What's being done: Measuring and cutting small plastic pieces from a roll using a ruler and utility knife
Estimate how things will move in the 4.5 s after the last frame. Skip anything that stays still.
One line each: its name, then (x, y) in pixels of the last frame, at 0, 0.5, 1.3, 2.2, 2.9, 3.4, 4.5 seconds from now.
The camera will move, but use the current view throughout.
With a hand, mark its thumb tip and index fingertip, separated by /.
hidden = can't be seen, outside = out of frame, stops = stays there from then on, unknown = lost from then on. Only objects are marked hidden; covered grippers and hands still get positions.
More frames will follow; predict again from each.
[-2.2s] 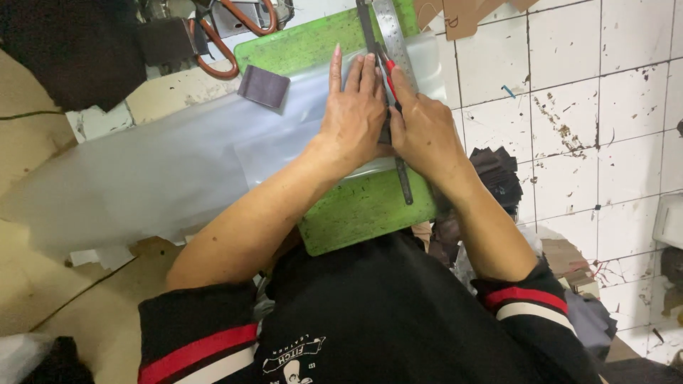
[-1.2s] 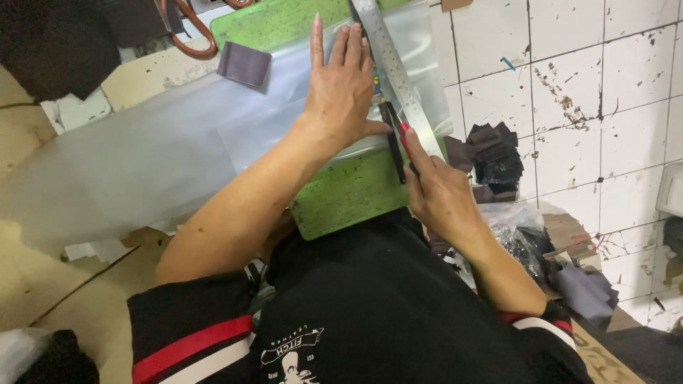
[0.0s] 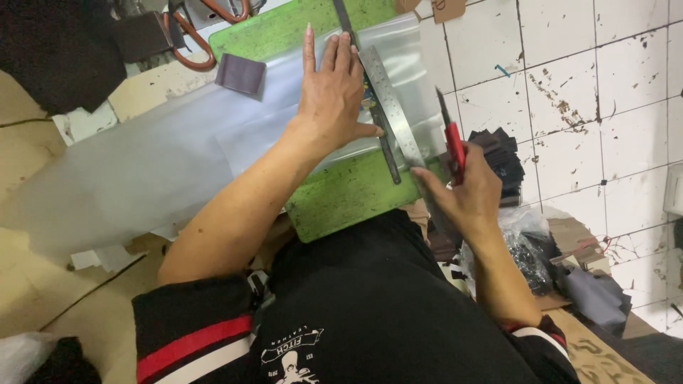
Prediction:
red utility knife: (454, 141) (447, 100) (454, 112) (428, 147) (407, 170) (402, 158) (448, 176)
wide steel ruler: (409, 144) (409, 146) (405, 142) (399, 127) (404, 127) (404, 127) (409, 134)
right hand: (416, 173)/(447, 153) (414, 122)/(443, 112) (412, 138)/(454, 120) (413, 163)/(436, 145) (404, 193)/(412, 161) (401, 183)/(407, 147) (420, 199)/(440, 170)

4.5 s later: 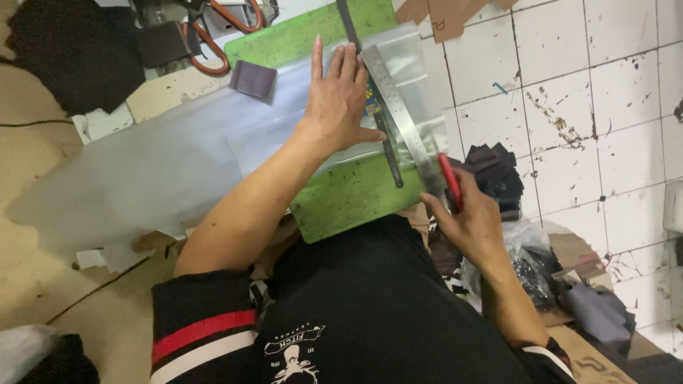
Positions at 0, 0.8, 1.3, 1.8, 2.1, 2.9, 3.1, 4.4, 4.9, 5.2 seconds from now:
red utility knife: (448, 176) (461, 96) (468, 86) (427, 86) (415, 95) (436, 122) (437, 136) (366, 175) (416, 157) (419, 146)
wide steel ruler: (410, 137) (449, 84) (447, 87) (408, 98) (400, 105) (419, 108) (420, 121) (349, 145) (405, 129) (400, 122)
thin dark metal strip: (371, 92) (371, 93) (371, 93) (371, 93) (371, 93) (371, 93) (371, 93) (326, 91) (326, 103) (326, 103)
small translucent plastic piece: (410, 83) (410, 83) (415, 91) (357, 112) (188, 114) (81, 54) (87, 65) stops
blue and yellow patterned card: (369, 98) (369, 98) (369, 98) (369, 98) (369, 98) (369, 98) (369, 98) (321, 118) (318, 116) (318, 113)
left hand: (387, 140)/(361, 59) (383, 64)/(361, 16) (402, 59)/(390, 45) (371, 134)/(356, 105) (208, 141)/(157, 115) (99, 51)/outside (286, 118)/(266, 80) (329, 150)/(311, 89) (326, 143)/(314, 91) (324, 139)/(314, 89)
right hand: (421, 198)/(440, 171) (425, 120)/(456, 106) (432, 114)/(444, 118) (393, 126)/(408, 130) (383, 130)/(388, 128) (404, 144)/(411, 139) (404, 158)/(414, 148) (364, 190)/(369, 174) (398, 175)/(413, 157) (406, 163)/(416, 156)

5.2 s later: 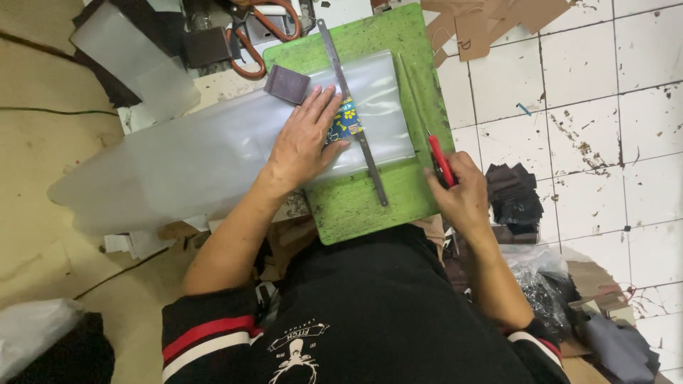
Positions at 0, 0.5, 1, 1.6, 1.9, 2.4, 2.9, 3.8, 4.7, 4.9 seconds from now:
red utility knife: (440, 158) (418, 149) (416, 165) (416, 165) (416, 164) (418, 165) (448, 154) (465, 168) (530, 136) (523, 134)
wide steel ruler: (423, 133) (412, 126) (410, 128) (409, 126) (409, 125) (410, 128) (435, 123) (435, 143) (488, 136) (487, 141)
long translucent plastic sheet: (235, 149) (235, 148) (235, 147) (235, 146) (235, 146) (236, 148) (233, 150) (220, 155) (231, 151) (232, 151)
small dark purple leather wallet: (288, 84) (288, 84) (288, 84) (288, 84) (288, 84) (288, 84) (288, 84) (292, 80) (215, 45) (215, 45)
left hand: (347, 145)/(342, 97) (349, 143)/(342, 97) (348, 143)/(342, 97) (348, 141)/(342, 95) (351, 141)/(343, 92) (352, 148)/(338, 86) (349, 147)/(347, 92) (293, 85)/(279, 47) (362, 159)/(348, 89) (360, 161)/(345, 87)
right hand: (425, 173)/(435, 167) (408, 167)/(416, 150) (419, 184)/(416, 157) (419, 183)/(415, 155) (418, 183)/(414, 155) (420, 183)/(416, 155) (444, 170)/(443, 148) (456, 184)/(465, 166) (528, 154)/(519, 128) (522, 149)/(513, 125)

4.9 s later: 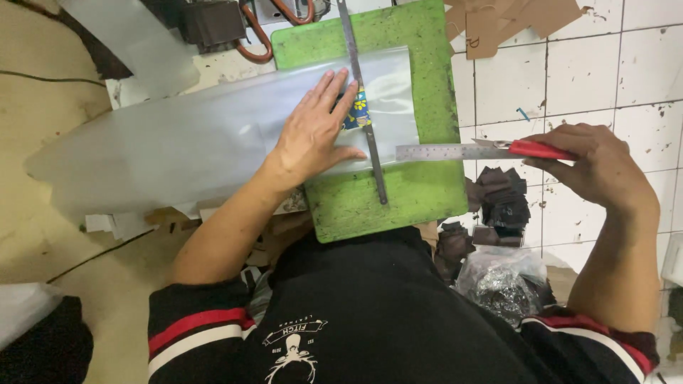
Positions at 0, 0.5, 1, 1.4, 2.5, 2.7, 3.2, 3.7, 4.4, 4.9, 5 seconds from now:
red utility knife: (534, 149) (509, 148) (499, 145) (496, 145) (493, 142) (495, 140) (497, 52) (487, 48) stops
wide steel ruler: (496, 153) (475, 152) (466, 149) (466, 149) (462, 148) (464, 145) (468, 61) (460, 57) stops
left hand: (363, 160)/(357, 82) (364, 157)/(372, 91) (364, 160)/(368, 94) (366, 162)/(368, 92) (367, 164)/(366, 94) (364, 164)/(366, 95) (359, 165)/(352, 79) stops
right hand: (531, 164)/(525, 139) (514, 160)/(503, 139) (510, 160)/(496, 136) (505, 159)/(493, 135) (504, 153)/(490, 135) (505, 149)/(491, 133) (496, 66)/(494, 50) (497, 55)/(483, 44) (494, 56)/(484, 42) (490, 61)/(481, 41) (490, 60)/(482, 42)

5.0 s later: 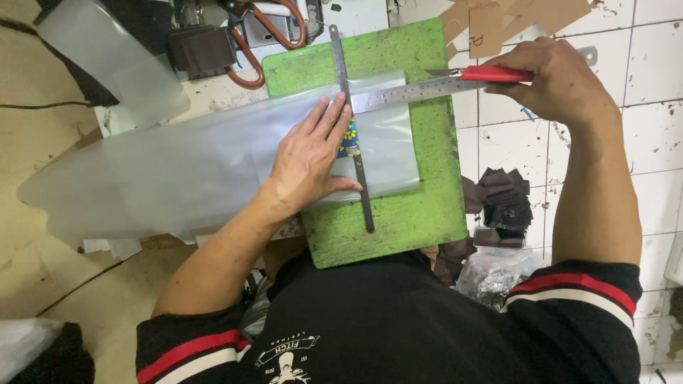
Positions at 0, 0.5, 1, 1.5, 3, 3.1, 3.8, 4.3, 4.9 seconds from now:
red utility knife: (491, 74) (490, 73) (494, 79) (499, 171) (420, 170) (407, 170) (367, 142) (350, 119) (357, 152)
wide steel ruler: (462, 83) (462, 83) (463, 91) (465, 180) (407, 149) (396, 149) (339, 144) stops
long translucent plastic sheet: (223, 167) (223, 167) (221, 167) (219, 167) (216, 169) (215, 170) (209, 167) stops
right hand: (491, 88)/(483, 69) (493, 85)/(484, 68) (492, 95)/(489, 78) (506, 180)/(497, 160) (408, 194)/(427, 165) (394, 193)/(417, 165) (360, 168)/(374, 128) (348, 148)/(358, 108) (358, 184)/(359, 145)

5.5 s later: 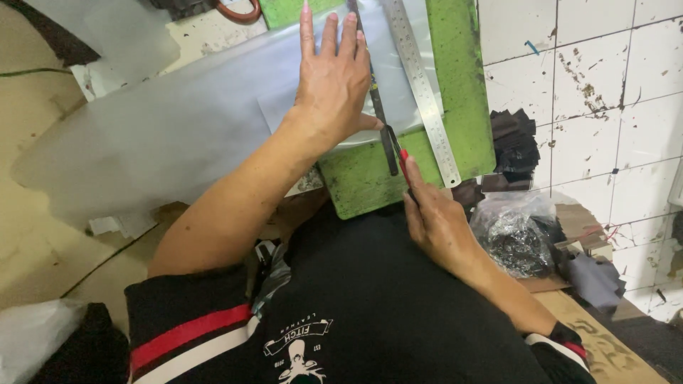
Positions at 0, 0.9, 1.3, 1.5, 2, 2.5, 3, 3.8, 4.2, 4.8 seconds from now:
red utility knife: (403, 160) (381, 42) (374, 34) (376, 54) (401, 152) (462, 148) (484, 103) (474, 85) (473, 85) (472, 94)
wide steel ruler: (422, 91) (422, 91) (422, 91) (422, 91) (422, 91) (418, 78) (461, 43) (449, 37) stops
thin dark metal strip: (371, 75) (366, 64) (365, 61) (365, 60) (371, 70) (370, 69) (372, 75) stops
long translucent plastic sheet: (203, 123) (192, 129) (190, 128) (192, 126) (199, 127) (196, 138) (192, 144) (192, 144) (192, 144) (194, 138)
small translucent plastic piece: hidden hidden hidden hidden hidden (411, 76) (414, 64) (268, 35) (67, 5) (81, 21)
left hand: (383, 129)/(361, 32) (377, 109)/(362, 34) (381, 129)/(361, 33) (381, 124)/(362, 36) (383, 129)/(361, 32) (382, 117)/(360, 38) (388, 49)/(379, 1) (265, 43)/(211, 25) outside (345, 129)/(329, 66)
right hand: (405, 202)/(412, 160) (381, 80)/(388, 28) (377, 72)/(378, 19) (379, 91)/(377, 39) (401, 189)/(408, 146) (431, 174)/(455, 159) (456, 125)/(485, 117) (447, 109)/(479, 97) (450, 105)/(478, 98) (452, 114)/(483, 107)

